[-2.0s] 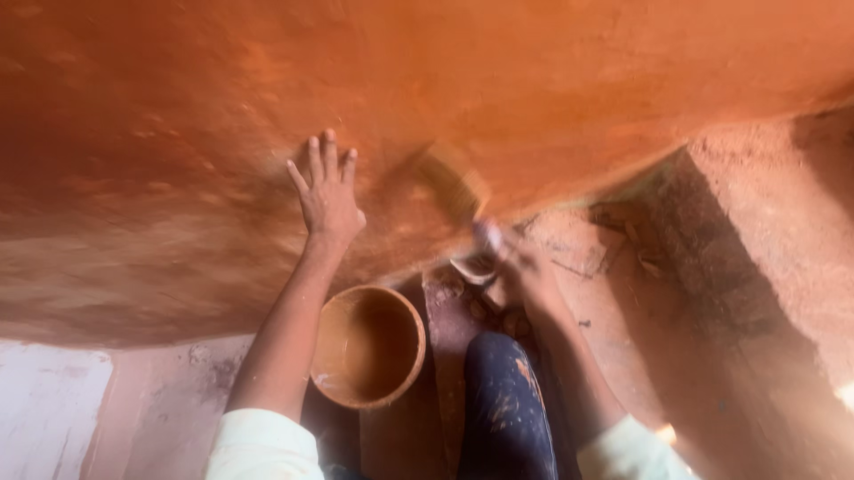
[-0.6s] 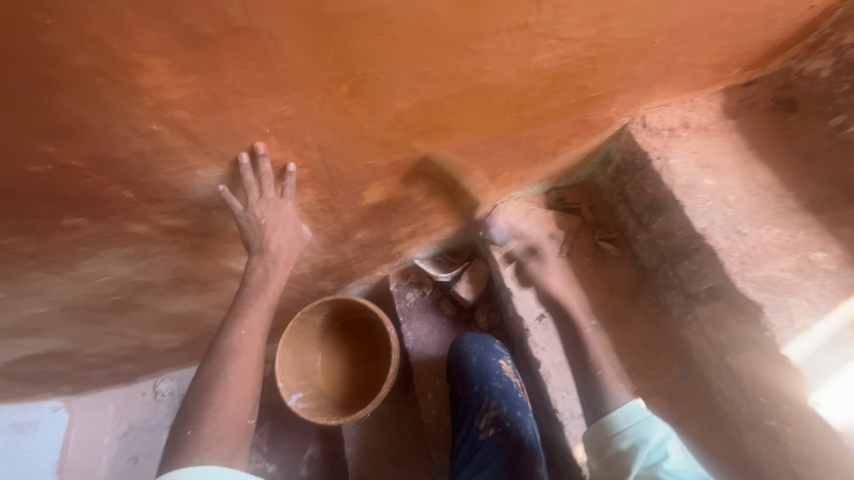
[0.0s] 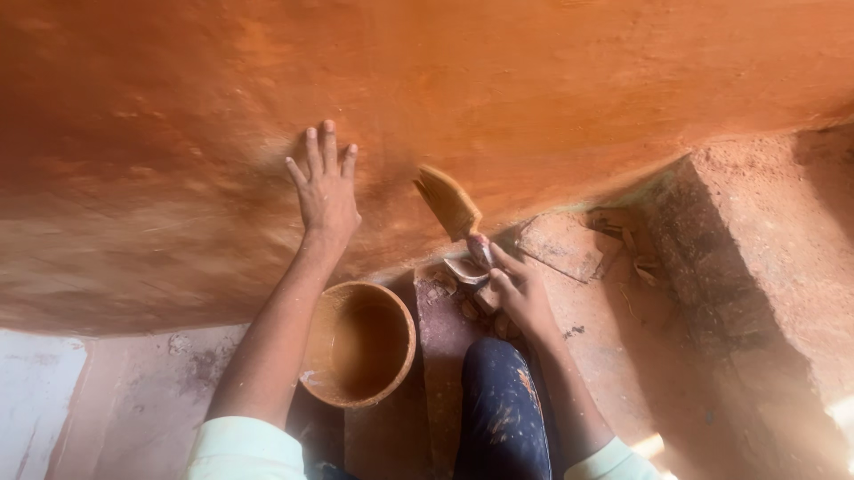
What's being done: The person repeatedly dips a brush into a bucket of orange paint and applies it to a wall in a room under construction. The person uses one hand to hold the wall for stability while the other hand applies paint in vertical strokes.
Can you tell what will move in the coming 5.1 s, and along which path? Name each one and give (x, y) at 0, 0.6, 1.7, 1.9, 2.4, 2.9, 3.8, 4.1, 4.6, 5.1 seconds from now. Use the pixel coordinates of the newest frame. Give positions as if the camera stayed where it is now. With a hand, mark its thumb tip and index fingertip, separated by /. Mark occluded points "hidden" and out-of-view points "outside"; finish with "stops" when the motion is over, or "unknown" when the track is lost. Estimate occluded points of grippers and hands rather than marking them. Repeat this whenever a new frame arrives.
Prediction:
wide paint brush: (462, 220) (489, 194) (695, 186) (626, 161) (717, 169) (506, 173) (616, 198) (460, 240) (533, 140) (446, 283)
left hand: (344, 206)/(349, 143) (345, 206)/(351, 142) (335, 199)/(346, 142) (337, 197)/(345, 142) (334, 199)/(345, 142) (346, 210)/(350, 144) (356, 214)/(356, 145) (353, 208)/(357, 140) (364, 214)/(363, 145) (357, 281)/(340, 232)
right hand: (492, 267)/(485, 239) (506, 257)/(503, 241) (657, 217)/(662, 206) (610, 216)/(595, 227) (670, 218)/(692, 197) (518, 239)/(519, 216) (575, 249)/(603, 225) (481, 279)/(481, 264) (538, 233)/(543, 201) (475, 320)/(475, 296)

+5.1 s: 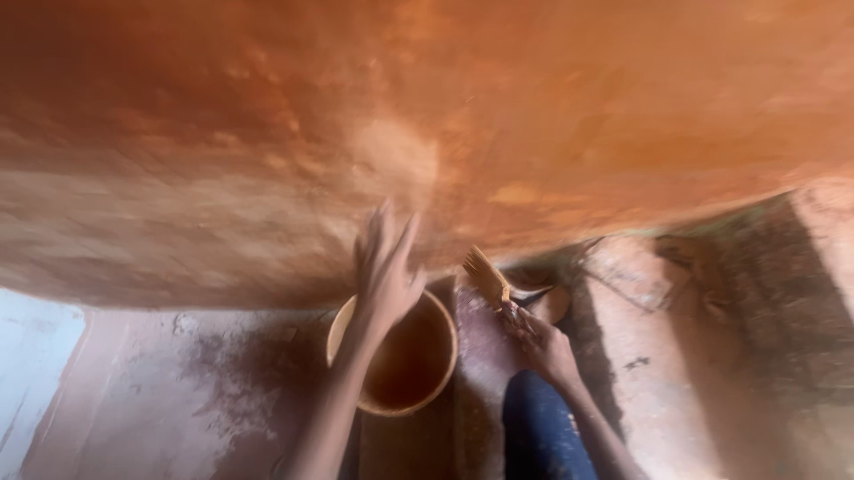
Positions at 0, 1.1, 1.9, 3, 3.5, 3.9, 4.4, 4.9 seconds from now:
wide paint brush: (495, 288) (412, 305) (458, 331) (697, 224) (792, 239) (589, 231) (669, 223) (579, 229)
left hand: (416, 271)/(411, 216) (352, 411)/(324, 397) (403, 328)/(382, 304) (449, 238)/(461, 177) (448, 238)/(463, 179) (447, 229)/(458, 179) (438, 232)/(452, 188) (427, 224)/(443, 174)
right hand: (523, 332)/(524, 306) (444, 339)/(424, 319) (474, 362)/(472, 348) (680, 281)/(674, 272) (772, 292)/(781, 277) (618, 299)/(609, 282) (641, 274)/(633, 263) (581, 271)/(563, 293)

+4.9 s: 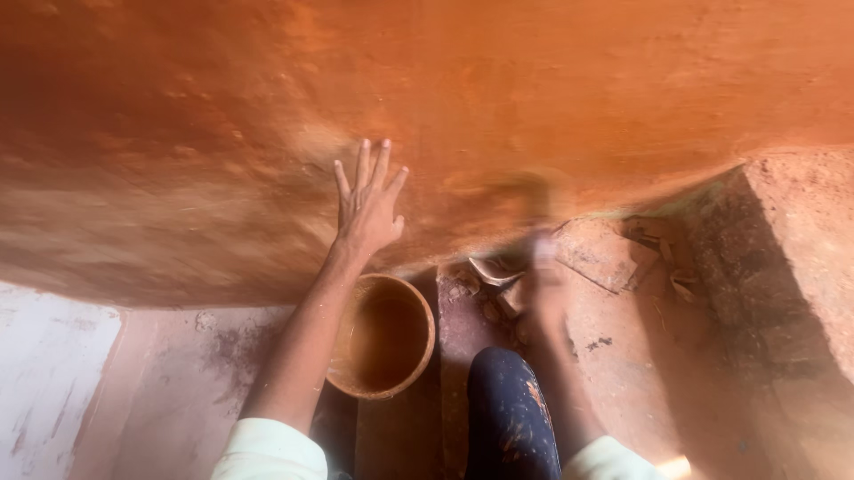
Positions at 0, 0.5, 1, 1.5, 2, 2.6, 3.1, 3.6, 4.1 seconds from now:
wide paint brush: (542, 215) (440, 237) (570, 207) (633, 229) (521, 221) (599, 198) (738, 173) (519, 174) (483, 267)
left hand: (391, 222)/(401, 173) (379, 222)/(391, 192) (385, 224)/(397, 184) (382, 230)/(390, 166) (370, 225)/(393, 155) (377, 223)/(396, 159) (380, 229)/(396, 163) (397, 218)/(404, 155) (400, 226)/(410, 157)
right hand: (545, 256)/(532, 279) (460, 290)/(460, 267) (541, 259)/(542, 260) (592, 268)/(615, 253) (561, 274)/(554, 256) (590, 265)/(594, 250) (671, 243)/(690, 224) (541, 247)/(534, 214) (497, 288)/(498, 279)

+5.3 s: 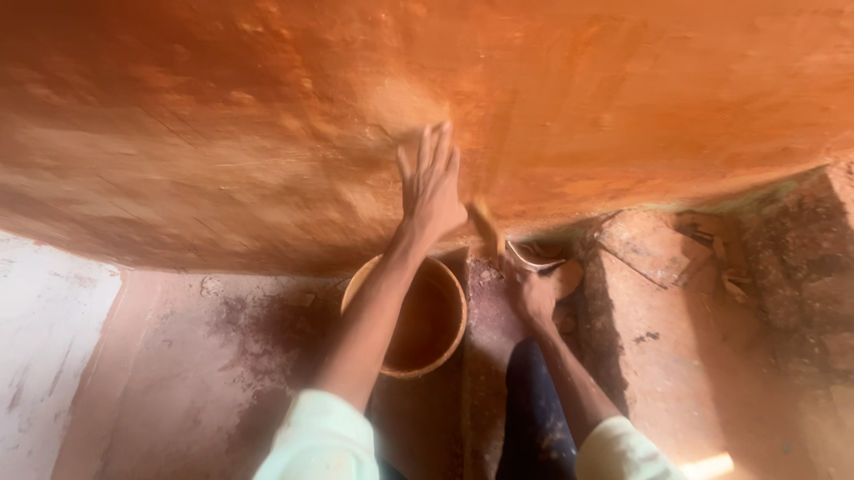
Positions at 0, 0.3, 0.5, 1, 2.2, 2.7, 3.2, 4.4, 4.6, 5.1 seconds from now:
wide paint brush: (494, 237) (466, 257) (427, 274) (416, 283) (453, 314) (455, 319) (512, 242) (754, 225) (838, 229) (849, 210)
left hand: (450, 209)/(449, 149) (375, 326)/(342, 303) (371, 369)/(342, 362) (370, 383)/(344, 377) (398, 358)/(369, 342) (409, 343)/(381, 325) (434, 259)/(405, 228) (456, 207)/(440, 156) stops
right hand: (512, 267)/(510, 251) (505, 297)/(494, 274) (460, 296)/(458, 281) (439, 298)/(436, 295) (484, 340)/(467, 322) (476, 344)/(470, 335) (551, 294)/(543, 279) (733, 270)/(719, 265) (793, 270)/(794, 263) (832, 262)/(816, 253)

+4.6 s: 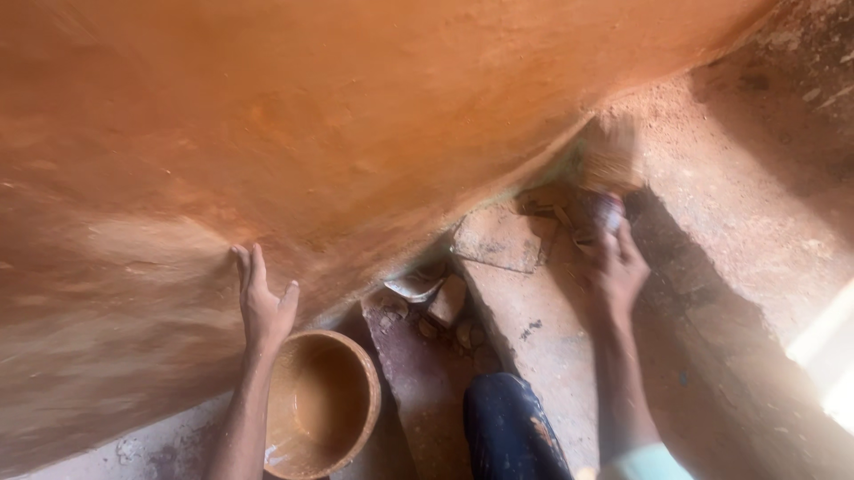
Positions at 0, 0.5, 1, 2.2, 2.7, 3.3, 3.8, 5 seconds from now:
wide paint brush: (611, 173) (610, 156) (555, 200) (325, 349) (330, 354) (373, 368) (375, 365) (435, 239)
left hand: (295, 282)/(251, 243) (295, 287)/(254, 246) (291, 289)/(241, 252) outside outside outside (304, 447)/(270, 437) (325, 271)/(289, 246)
right hand: (594, 224)/(597, 214) (618, 205)/(607, 200) (565, 234)/(560, 235) (358, 355)/(358, 351) (359, 364)/(347, 358) (420, 398)/(406, 367) (413, 392)/(422, 395) (458, 265)/(454, 262)

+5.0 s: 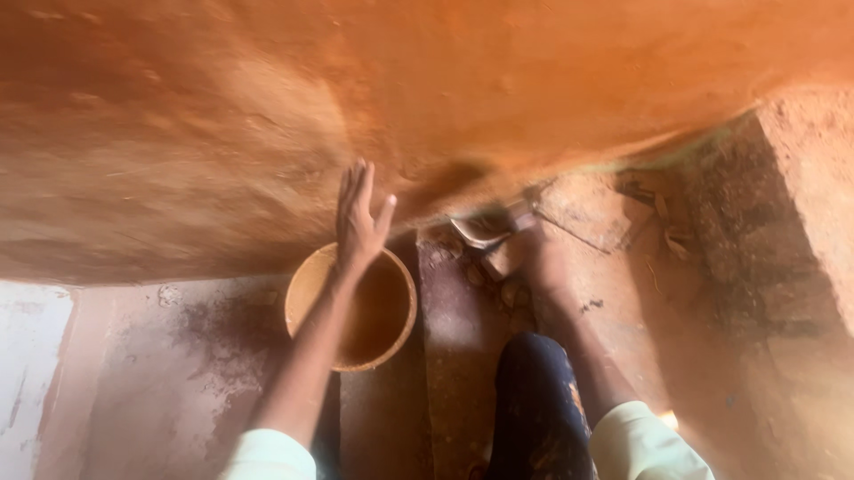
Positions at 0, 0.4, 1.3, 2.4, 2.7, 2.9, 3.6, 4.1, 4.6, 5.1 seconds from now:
wide paint brush: (508, 197) (643, 186) (591, 183) (445, 236) (484, 80) (452, 131) (461, 136) (410, 251) (378, 283) (399, 292)
left hand: (393, 195)/(365, 160) (396, 196)/(376, 143) (390, 208)/(380, 154) (355, 251)/(337, 200) (354, 213)/(337, 155) (346, 167)/(343, 108) (329, 150)/(354, 112) (316, 288)/(287, 253) (333, 382)/(307, 372) (319, 386)/(296, 377)
right hand: (524, 231)/(519, 226) (610, 237)/(596, 244) (573, 233)/(562, 242) (463, 261)/(466, 263) (500, 190)/(498, 164) (470, 205)/(473, 188) (474, 208)/(473, 196) (438, 280)/(442, 278) (393, 292)/(399, 295) (437, 316)/(429, 298)

